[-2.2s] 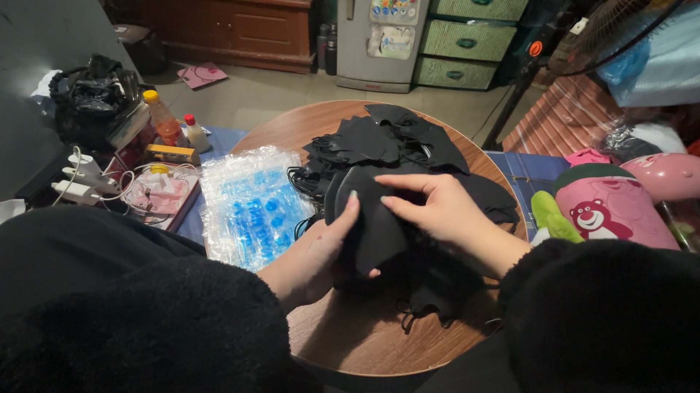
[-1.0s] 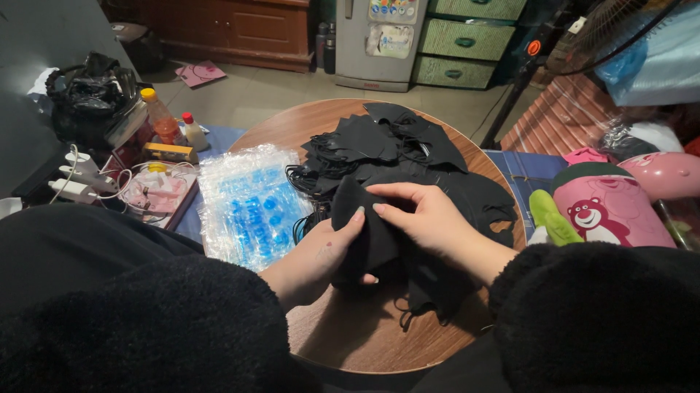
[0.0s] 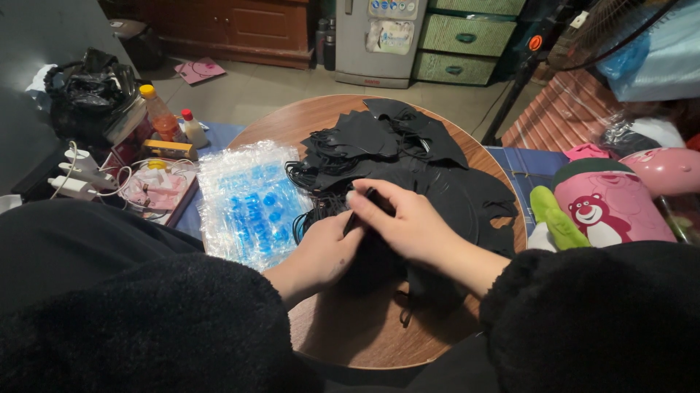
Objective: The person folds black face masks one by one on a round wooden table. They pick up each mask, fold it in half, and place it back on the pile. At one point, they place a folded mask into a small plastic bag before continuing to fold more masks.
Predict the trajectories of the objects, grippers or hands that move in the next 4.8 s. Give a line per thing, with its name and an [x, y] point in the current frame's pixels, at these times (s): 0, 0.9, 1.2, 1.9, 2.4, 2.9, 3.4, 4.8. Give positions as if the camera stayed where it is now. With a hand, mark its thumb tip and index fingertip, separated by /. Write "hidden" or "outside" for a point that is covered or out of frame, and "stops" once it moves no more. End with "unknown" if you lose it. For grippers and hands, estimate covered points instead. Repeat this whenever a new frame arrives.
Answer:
black face mask: hidden hidden hidden [414, 204] [412, 204] [410, 205] [404, 191] [370, 228]
left hand: [363, 231]/[366, 234] [363, 199]/[361, 240] [368, 200]/[371, 241] [370, 202]/[372, 248] [362, 203]/[372, 245] [368, 201]/[368, 243] [363, 196]/[366, 238] [376, 200]/[377, 227]
right hand: [352, 204]/[354, 187] [397, 207]/[415, 197] [401, 196]/[418, 186] [417, 206]/[435, 194] [413, 215]/[429, 196] [412, 214]/[427, 187] [419, 167]/[423, 171] [372, 198]/[366, 178]

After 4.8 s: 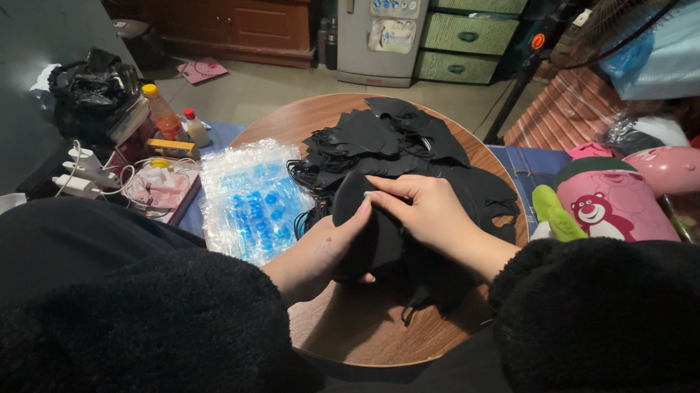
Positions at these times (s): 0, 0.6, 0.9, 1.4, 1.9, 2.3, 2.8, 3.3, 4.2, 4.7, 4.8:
stack of folded black face masks: [366, 227] [368, 224] [370, 223] [370, 224] [369, 227] [351, 215] [366, 227] [371, 231] [347, 229] stops
black face mask: hidden hidden hidden hidden hidden [410, 208] [413, 202] [415, 206] [391, 190] [378, 211] [378, 211]
left hand: [378, 199]/[379, 226] [360, 220]/[362, 216] [358, 224]/[357, 218] [362, 228]/[359, 230] [357, 194]/[361, 223] [330, 181]/[340, 215] [355, 198]/[360, 232] [363, 199]/[366, 238] [345, 184]/[361, 220] stops
right hand: [374, 197]/[368, 177] [351, 197]/[362, 171] [349, 200]/[361, 179] [349, 206]/[358, 188] [374, 218]/[374, 199] [401, 203]/[414, 184] [411, 218]/[430, 184] [412, 190]/[423, 183] [419, 160]/[423, 154] [394, 182]/[398, 174] [392, 183]/[398, 173]

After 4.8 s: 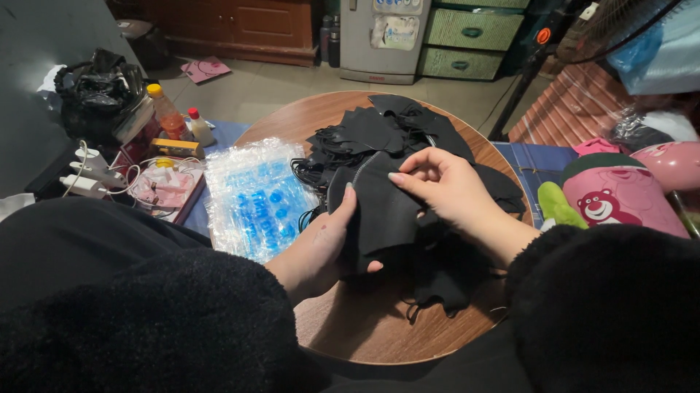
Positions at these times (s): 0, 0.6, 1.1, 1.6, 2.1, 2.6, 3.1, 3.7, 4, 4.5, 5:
stack of folded black face masks: [350, 224] [351, 219] [361, 219] [372, 222] [374, 223] [372, 224] [372, 225] [368, 226] [344, 204] [345, 204] [349, 208]
black face mask: [385, 207] [381, 212] [380, 215] [379, 221] hidden hidden hidden hidden hidden hidden hidden
left hand: [357, 179]/[370, 215] [364, 179]/[373, 212] [370, 181]/[377, 212] [375, 184]/[377, 216] [385, 195]/[384, 221] [379, 202]/[382, 226] [388, 225]/[385, 244] [371, 189]/[370, 228] [324, 166]/[333, 199] [329, 171]/[338, 200] [332, 171]/[344, 205]
right hand: [399, 179]/[405, 169] [389, 188]/[393, 176] [387, 192]/[386, 181] [387, 194]/[383, 183] [385, 195]/[381, 183] [386, 190]/[381, 176] [362, 208]/[349, 190] [375, 212]/[369, 165] [391, 201]/[393, 183] [411, 216]/[429, 184] [413, 217]/[437, 182]

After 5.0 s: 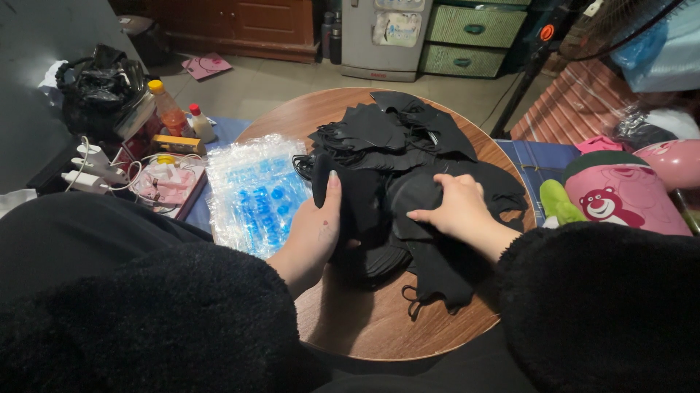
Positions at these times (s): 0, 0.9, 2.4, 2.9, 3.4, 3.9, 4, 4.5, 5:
stack of folded black face masks: [350, 205] [352, 207] [355, 219] [355, 221] [363, 218] [372, 218] stops
black face mask: [416, 203] [413, 203] [392, 187] [392, 189] [381, 205] [379, 217] [379, 217] hidden hidden
left hand: [334, 168]/[345, 202] [336, 171]/[345, 204] [370, 183]/[375, 212] [374, 186]/[378, 217] [379, 185]/[380, 212] [383, 194]/[385, 219] [383, 195]/[386, 220] [384, 197]/[385, 226] [379, 221]/[374, 227]
right hand: [414, 215]/[438, 180] [415, 213]/[432, 182] [413, 163]/[415, 158] [411, 164]/[415, 149] [393, 179]/[390, 157] [385, 190]/[382, 171] [385, 190]/[381, 173] [383, 195]/[379, 177] [363, 188]/[366, 170]

